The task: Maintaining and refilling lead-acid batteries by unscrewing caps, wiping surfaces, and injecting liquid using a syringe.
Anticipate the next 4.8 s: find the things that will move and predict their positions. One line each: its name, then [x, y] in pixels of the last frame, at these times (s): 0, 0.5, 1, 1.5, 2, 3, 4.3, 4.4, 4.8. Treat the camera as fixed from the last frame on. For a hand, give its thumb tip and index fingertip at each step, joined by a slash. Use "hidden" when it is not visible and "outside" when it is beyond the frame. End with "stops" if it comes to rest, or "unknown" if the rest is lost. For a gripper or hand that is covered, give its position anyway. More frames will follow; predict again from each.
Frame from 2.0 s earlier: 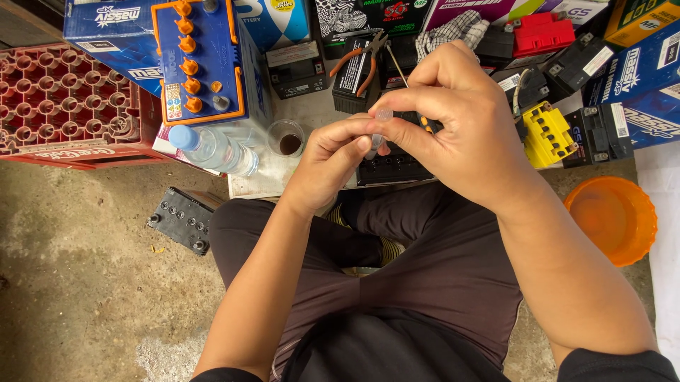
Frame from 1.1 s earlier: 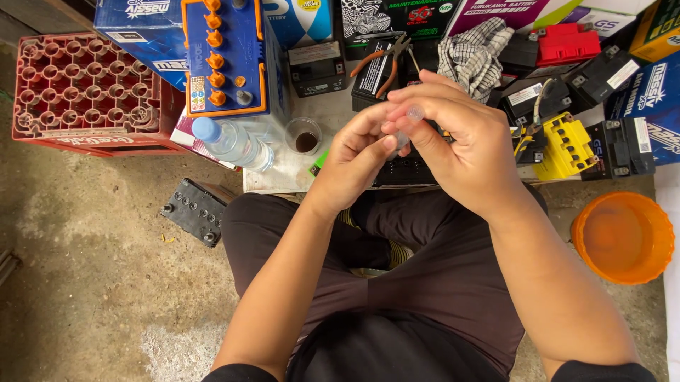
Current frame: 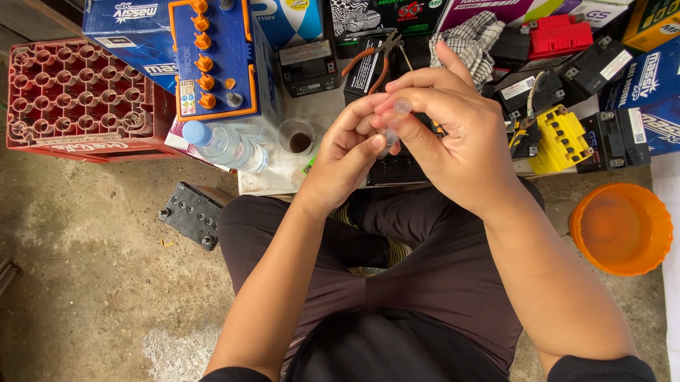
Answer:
clear plastic syringe: [391, 132] [387, 136] [388, 135] [388, 136] [384, 136] [383, 129] [585, 267] [587, 266] [588, 256]
left hand: [382, 143]/[386, 98] [381, 147]/[385, 98] [379, 147]/[384, 100] [380, 149]/[383, 104] [376, 147]/[391, 125] [392, 143]/[406, 130] [579, 263]/[600, 269] [575, 258]/[602, 263] [551, 242]/[575, 225]
right hand: [385, 117]/[385, 115] [377, 119]/[376, 123] [378, 120]/[379, 119] [380, 119]/[378, 120] [377, 121]/[373, 114] [434, 213]/[443, 179] [539, 285]/[583, 246] [550, 274]/[571, 243] [566, 253]/[579, 240]

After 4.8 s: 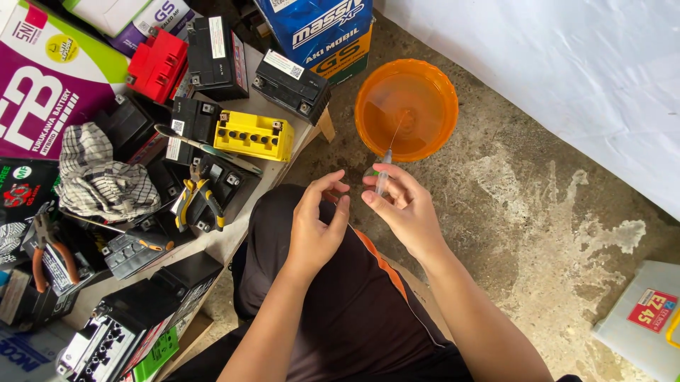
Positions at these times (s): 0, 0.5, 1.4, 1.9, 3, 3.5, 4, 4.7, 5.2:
clear plastic syringe: [384, 177] [393, 171] [393, 170] [391, 171] [134, 312] [107, 326] [71, 323] [72, 324] [52, 335]
left hand: [344, 198]/[342, 172] [353, 194]/[351, 167] [350, 195]/[349, 167] [342, 196]/[347, 169] [26, 352]/outside [52, 351]/[16, 342] [86, 345]/[80, 322] [73, 317]/[91, 289] [53, 329]/[69, 298]
right hand: [360, 197]/[372, 166] [376, 187]/[383, 166] [377, 185]/[381, 169] [379, 184]/[380, 176] [151, 318]/[140, 303] [112, 327]/[108, 318] [64, 343]/[44, 321] [49, 339]/[20, 332] [33, 348]/[18, 340]

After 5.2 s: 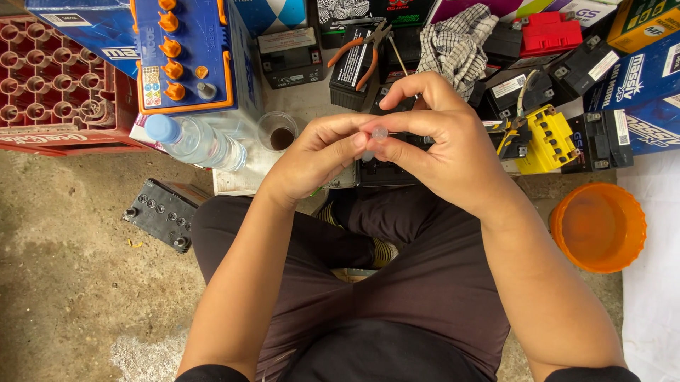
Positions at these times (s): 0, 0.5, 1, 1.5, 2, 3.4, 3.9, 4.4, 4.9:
clear plastic syringe: [372, 145] [360, 141] [363, 137] [358, 137] [360, 132] [360, 127] [358, 133] [355, 132] [323, 119]
left hand: [365, 140]/[386, 128] [357, 135]/[376, 122] [361, 135]/[374, 122] [361, 134]/[372, 124] [358, 133]/[371, 122] [356, 139]/[370, 121] [356, 148]/[366, 124] [354, 147]/[362, 128] [323, 127]/[333, 117]
right hand: [374, 146]/[371, 130] [357, 138]/[356, 125] [362, 129]/[363, 118] [350, 136]/[356, 123] [356, 129]/[357, 117] [356, 112]/[353, 104] [347, 126]/[350, 114] [345, 131]/[347, 118] [395, 134]/[409, 65]

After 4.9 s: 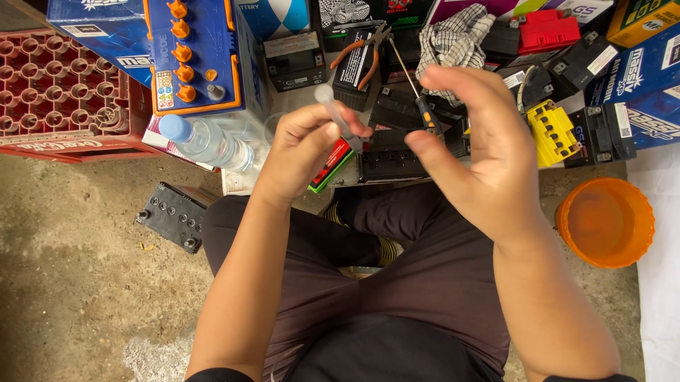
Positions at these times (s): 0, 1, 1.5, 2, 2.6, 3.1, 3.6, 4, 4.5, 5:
clear plastic syringe: [340, 121] [352, 107] [369, 117] [369, 122] [372, 128] stops
left hand: [339, 129]/[351, 120] [347, 108]/[363, 98] [368, 123]/[381, 111] [367, 128]/[380, 118] [363, 140]/[373, 125] [368, 138]/[377, 128] stops
right hand: [413, 138]/[433, 72] [462, 179]/[480, 145] [458, 180]/[474, 146] [454, 179]/[468, 147] [370, 119]/[365, 106] [367, 108]/[365, 113] [373, 106]/[369, 110] stops

